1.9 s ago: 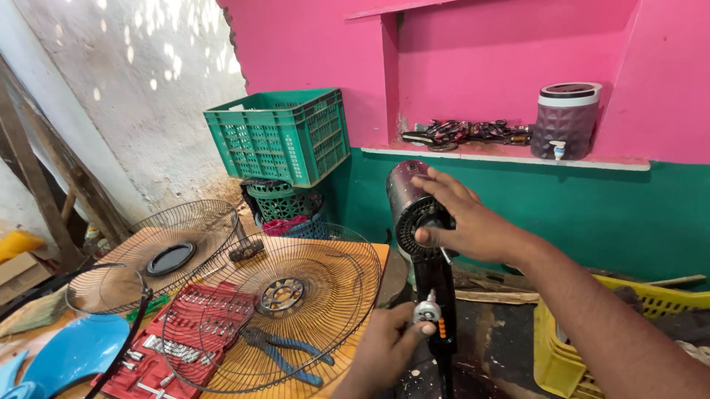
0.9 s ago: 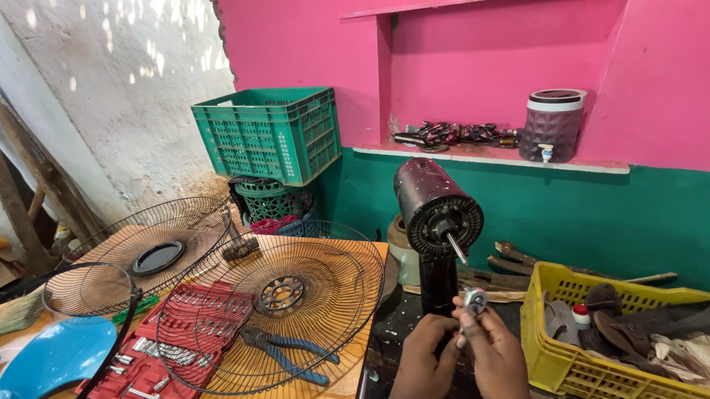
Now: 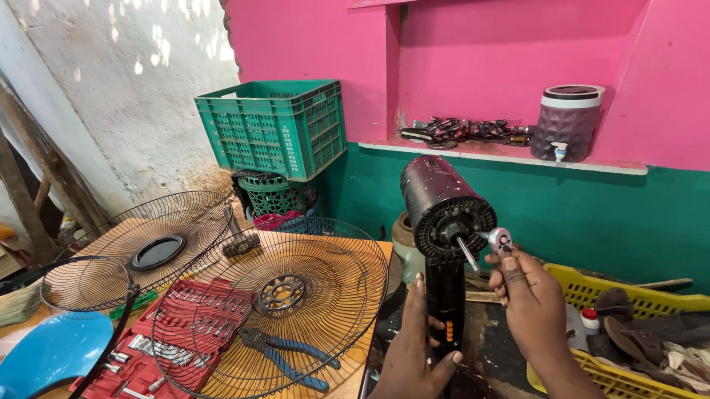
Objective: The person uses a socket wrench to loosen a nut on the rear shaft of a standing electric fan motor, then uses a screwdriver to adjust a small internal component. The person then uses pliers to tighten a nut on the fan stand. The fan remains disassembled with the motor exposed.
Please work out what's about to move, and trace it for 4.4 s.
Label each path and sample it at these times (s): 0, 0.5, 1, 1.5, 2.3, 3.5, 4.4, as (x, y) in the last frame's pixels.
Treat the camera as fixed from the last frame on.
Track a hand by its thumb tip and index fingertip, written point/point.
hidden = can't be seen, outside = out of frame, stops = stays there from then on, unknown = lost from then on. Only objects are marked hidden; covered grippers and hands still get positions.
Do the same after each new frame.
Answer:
left hand: (458, 353)/(411, 277) (445, 310)/(424, 265) (438, 284)/(413, 253) (467, 261)/(452, 237) (465, 262)/(447, 234) (471, 272)/(452, 241) (473, 273)/(448, 238)
right hand: (507, 259)/(486, 259) (501, 262)/(492, 256) (518, 262)/(503, 239) (528, 237)/(510, 225) (530, 256)/(517, 249) (524, 253)/(508, 240) (509, 250)/(504, 237)

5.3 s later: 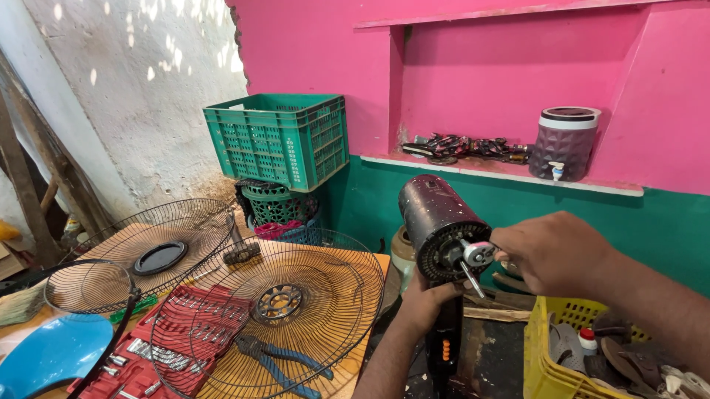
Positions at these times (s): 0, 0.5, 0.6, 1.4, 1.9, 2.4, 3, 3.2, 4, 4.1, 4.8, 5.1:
ratchet socket wrench with red and black handle: (485, 254) (482, 252) (481, 252) (482, 251) (482, 250) (483, 247) (480, 251) (481, 252) (514, 276) (494, 303) (478, 293) (478, 292)
right hand: (511, 256)/(501, 249) (509, 251)/(498, 248) (511, 253)/(495, 246) (511, 250)/(504, 242) (509, 234)/(507, 232) (507, 245)/(501, 240) (509, 252)/(499, 247) (502, 257)/(498, 251) (517, 286)/(511, 302) (502, 309)/(499, 320) (505, 301)/(489, 287) (508, 301)/(489, 288)

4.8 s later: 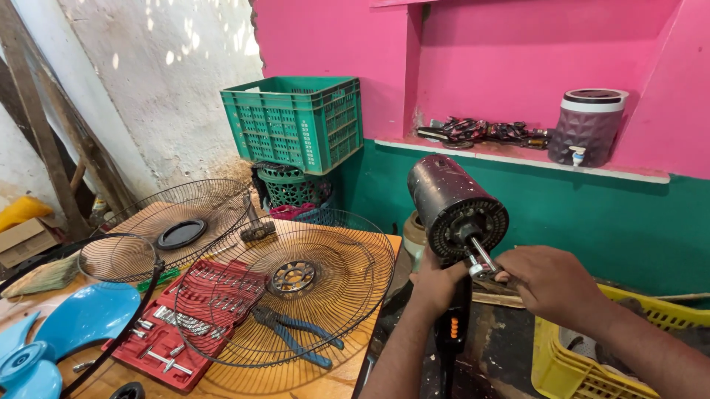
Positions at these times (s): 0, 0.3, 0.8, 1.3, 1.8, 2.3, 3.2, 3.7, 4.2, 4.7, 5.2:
ratchet socket wrench with red and black handle: (487, 269) (488, 269) (486, 270) (490, 260) (489, 262) (486, 269) (482, 276) (480, 274) (461, 303) (396, 330) (253, 365)
left hand: (472, 262)/(452, 233) (474, 262)/(451, 234) (474, 260)/(451, 233) (475, 261)/(451, 231) (475, 264)/(457, 238) (473, 264)/(464, 242) (471, 278)/(478, 262) (474, 277)/(479, 265) (444, 295)/(419, 269) (388, 339)/(390, 306) (211, 332)/(226, 314)
right hand: (514, 278)/(499, 264) (517, 278)/(498, 265) (518, 278)/(500, 265) (521, 266)/(499, 251) (523, 269)/(498, 253) (512, 278)/(494, 266) (477, 285)/(469, 296) (476, 280)/(461, 295) (463, 313)/(447, 325) (400, 337)/(387, 340) (290, 362)/(283, 360)

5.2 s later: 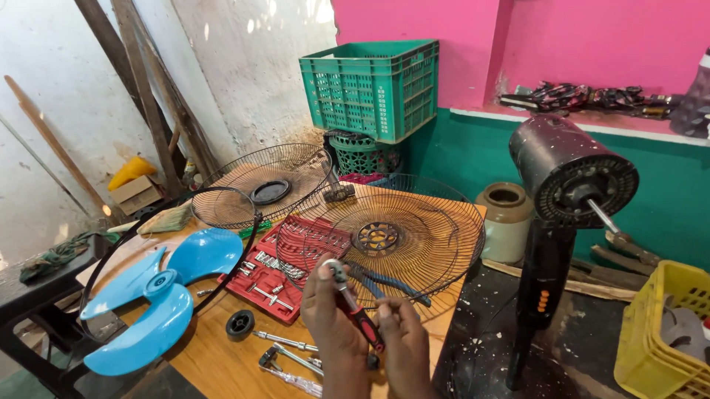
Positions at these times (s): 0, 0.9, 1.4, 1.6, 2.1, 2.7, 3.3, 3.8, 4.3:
ratchet socket wrench with red and black handle: (353, 305) (352, 300) (334, 302) (273, 330) (212, 362) (252, 348) (254, 354) (265, 359) (257, 368)
small dark gear with shaft: (205, 294) (205, 294) (205, 294) (205, 294) (205, 294) (205, 294) (205, 294) (205, 294) (225, 325)
left hand: (322, 270)/(331, 257) (339, 263)/(330, 269) (298, 269)/(298, 275) (220, 308)/(228, 309) (227, 345)/(212, 353) (245, 340)/(214, 329) (254, 350)/(239, 333) (269, 355)/(257, 340) (242, 357)/(231, 342)
right hand: (383, 308)/(375, 306) (367, 325)/(366, 331) (367, 322)/(359, 323) (364, 327)/(359, 335) (367, 324)/(361, 333) (367, 322)/(360, 332) (366, 318)/(361, 330) (367, 327)/(365, 336) outside

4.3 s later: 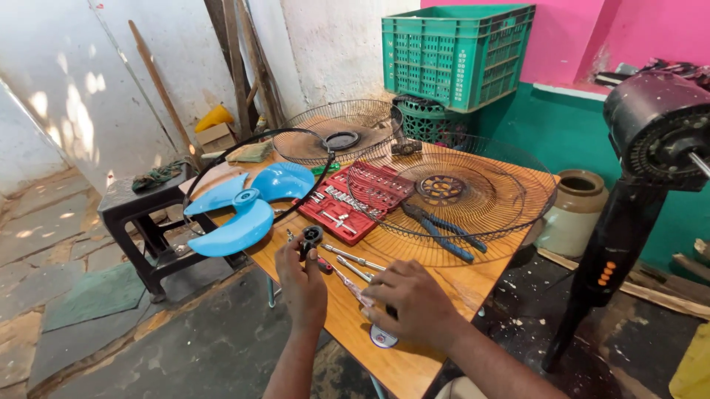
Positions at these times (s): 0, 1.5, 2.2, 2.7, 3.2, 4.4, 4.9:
small dark gear with shaft: (292, 238) outside hidden hidden hidden outside outside

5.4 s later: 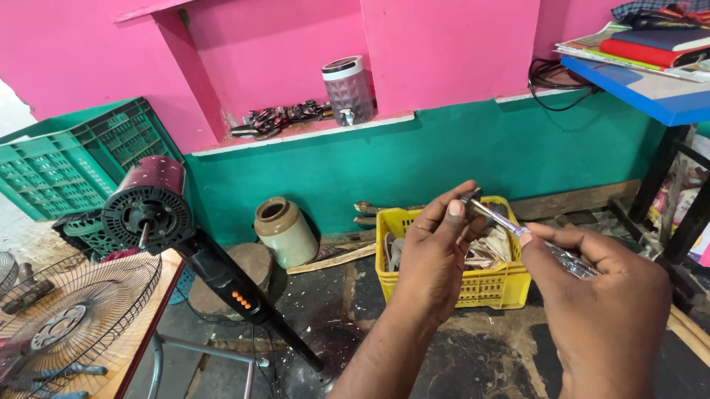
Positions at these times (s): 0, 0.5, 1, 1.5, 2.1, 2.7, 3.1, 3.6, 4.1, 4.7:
clear-handled screwdriver: (529, 236) (515, 241) (518, 241) (521, 242) (510, 248) (510, 241) stops
small dark gear with shaft: (469, 203) (466, 206) (459, 212) (450, 214) (447, 213) (451, 217) (448, 217) stops
left hand: (456, 202)/(471, 186) (456, 206)/(469, 190) (441, 203)/(463, 194) (427, 203)/(455, 196) (425, 202)/(453, 194) (428, 204)/(461, 197) (423, 204)/(454, 196) stops
right hand: (529, 240)/(536, 224) (516, 246)/(524, 236) (522, 245)/(530, 231) (525, 247)/(531, 236) (517, 252)/(520, 244) (517, 241)/(520, 236) (518, 249)/(520, 246) (508, 243)/(513, 237) (518, 244)/(521, 234) (512, 244)/(518, 231)

